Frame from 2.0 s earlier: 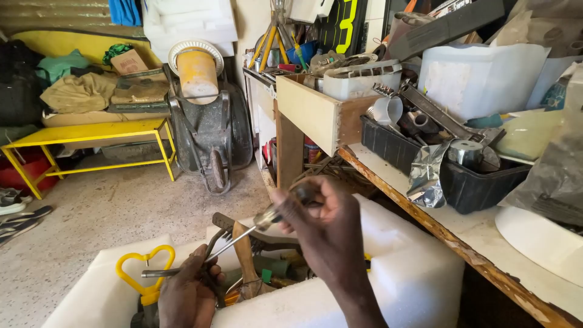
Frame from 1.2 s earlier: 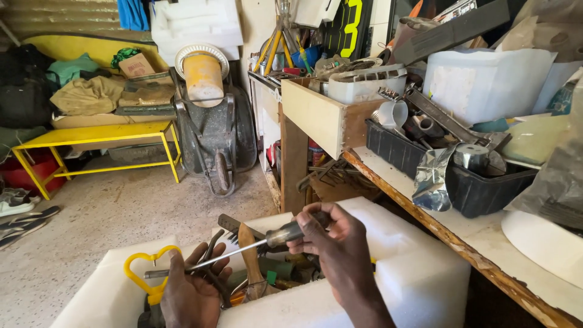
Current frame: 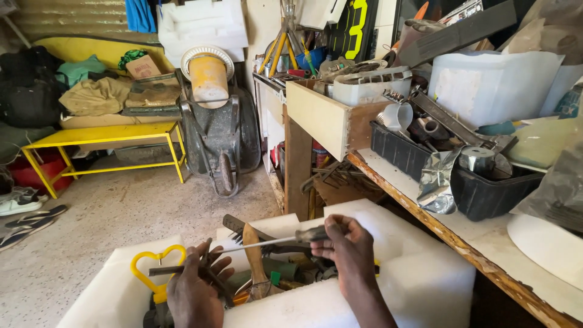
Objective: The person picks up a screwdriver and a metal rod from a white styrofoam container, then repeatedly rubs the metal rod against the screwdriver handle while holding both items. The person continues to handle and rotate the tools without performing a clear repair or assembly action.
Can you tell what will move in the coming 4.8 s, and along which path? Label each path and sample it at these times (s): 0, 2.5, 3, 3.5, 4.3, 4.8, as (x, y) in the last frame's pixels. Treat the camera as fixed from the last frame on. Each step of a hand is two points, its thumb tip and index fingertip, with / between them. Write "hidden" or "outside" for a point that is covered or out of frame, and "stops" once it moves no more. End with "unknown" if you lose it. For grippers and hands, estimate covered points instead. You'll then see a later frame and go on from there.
screwdriver with translucent dark handle: (290, 239) (281, 263) (283, 264) hidden hidden hidden
dark three-armed metal sprinkler rotor: (199, 266) hidden hidden hidden outside outside
black wire brush: (269, 240) (269, 240) (269, 240) (269, 240) (271, 260) (264, 300)
right hand: (328, 222)/(327, 221) (280, 274)/(285, 265) (281, 275)/(286, 266) (280, 284)/(292, 291) outside outside

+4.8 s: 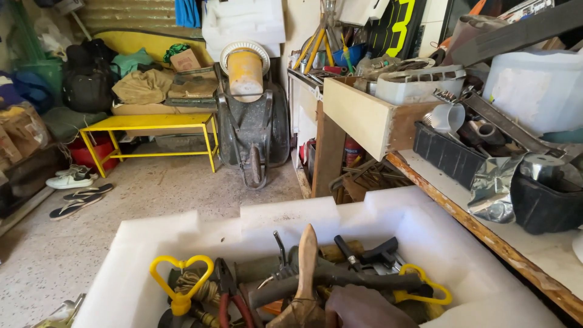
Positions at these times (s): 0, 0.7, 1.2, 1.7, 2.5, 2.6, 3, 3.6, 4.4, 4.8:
screwdriver with translucent dark handle: hidden (302, 301) (324, 260) (382, 228) (375, 231) (369, 230) (338, 238) (306, 203) (307, 214) (313, 214)
shiny three-armed metal sprinkler rotor: (284, 264) (284, 264) (284, 264) (279, 256) (247, 225) (246, 224) (246, 237) (241, 238) (238, 242) (242, 239)
black wire brush: (332, 280) (317, 267) stops
right hand: outside (305, 303)/(316, 301) (336, 265)/(331, 269) (397, 243)/(386, 256) (389, 241)/(377, 258) (385, 241)/(371, 252) (356, 249)/(352, 250) (327, 186)/(324, 191) (335, 193)/(330, 202) (342, 193)/(334, 206)

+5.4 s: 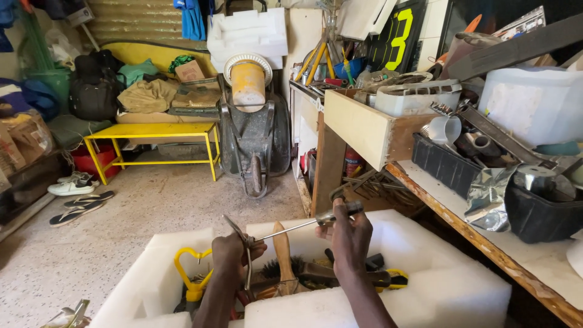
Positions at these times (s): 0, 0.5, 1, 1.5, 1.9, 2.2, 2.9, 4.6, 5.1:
screwdriver with translucent dark handle: (314, 221) (305, 219) (289, 221) (291, 224) (289, 223) (295, 215) (340, 193) (300, 209) (315, 209)
shiny three-armed metal sprinkler rotor: (248, 241) (230, 234) (226, 236) (224, 237) (225, 238) (227, 230) (305, 289) hidden hidden
left hand: (242, 240)/(254, 239) (239, 220)/(246, 238) (226, 225)/(235, 232) (224, 223)/(229, 222) (224, 223)/(232, 228) (225, 213)/(229, 209) (321, 297)/(314, 270) (302, 288)/(313, 289) (306, 289)/(312, 287)
right hand: (337, 201)/(332, 209) (318, 203)/(323, 214) (324, 207)/(320, 207) (326, 204)/(327, 217) (317, 210)/(324, 218) (322, 207)/(326, 201) (341, 137)/(341, 144) (293, 222)/(305, 217) (294, 212)/(314, 198)

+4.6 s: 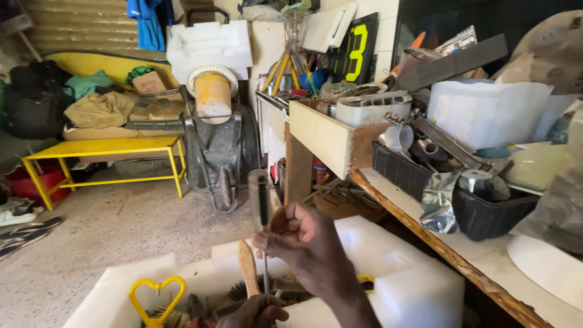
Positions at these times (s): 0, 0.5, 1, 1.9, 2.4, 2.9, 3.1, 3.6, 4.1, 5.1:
screwdriver with translucent dark handle: (262, 228) (277, 227) (280, 229) (269, 229) (273, 230) (277, 234) (275, 231) (277, 235) stops
right hand: (256, 243)/(268, 235) (255, 232)/(277, 215) (258, 233)/(272, 219) (256, 239)/(266, 219) (247, 240)/(269, 228) (249, 241)/(274, 231) (271, 242)/(262, 237) (275, 244)/(261, 238) (275, 244)/(266, 236) (263, 247)/(271, 236)

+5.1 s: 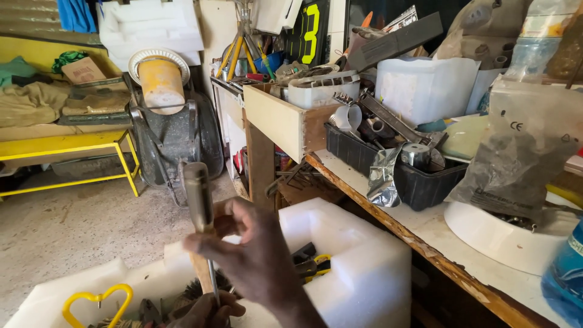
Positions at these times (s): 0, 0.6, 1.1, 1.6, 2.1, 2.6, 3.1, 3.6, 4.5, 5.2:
left hand: (225, 307)/(234, 302) (225, 308)/(236, 302) (224, 303)/(231, 299) (210, 199)/(196, 169) (210, 171)/(204, 149) (219, 199)/(224, 184) (214, 202)/(221, 185) (224, 204)/(223, 189) (228, 208)/(217, 185) (209, 210)/(207, 186)
right hand: (183, 243)/(197, 230) (180, 243)/(203, 214) (171, 245)/(183, 237) (188, 252)/(183, 242) (183, 231)/(204, 218) (188, 230)/(204, 220) (185, 225)/(191, 214) (192, 239)/(196, 209) (208, 242)/(207, 222) (202, 226)/(208, 221)

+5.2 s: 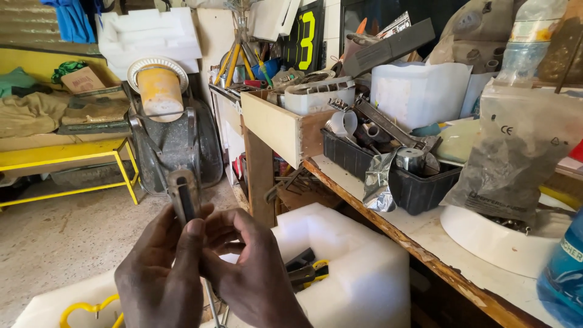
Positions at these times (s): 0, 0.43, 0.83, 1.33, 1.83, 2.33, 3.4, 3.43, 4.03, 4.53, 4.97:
screwdriver with translucent dark handle: (194, 232) (194, 233) (193, 235) (200, 235) (196, 240) (193, 244) (196, 243) (195, 241) (187, 249) (202, 240) (200, 242)
left hand: (197, 224)/(195, 199) (210, 223)/(207, 203) (209, 223)/(207, 201) (212, 228)/(210, 203) (208, 233)/(200, 205) (207, 235)/(198, 207) (202, 240)/(215, 215) (204, 239)/(213, 215) (201, 232)/(201, 216) (205, 228)/(221, 210) (209, 223)/(206, 198)
right hand: (190, 241)/(197, 236) (190, 252)/(197, 237) (188, 255)/(197, 244) (187, 248)/(193, 235) (186, 256)/(188, 250) (184, 256)/(195, 247) (187, 255)/(188, 249) (190, 254)/(192, 253) (186, 262)/(172, 243) (207, 248)/(188, 236) (198, 260)/(190, 245)

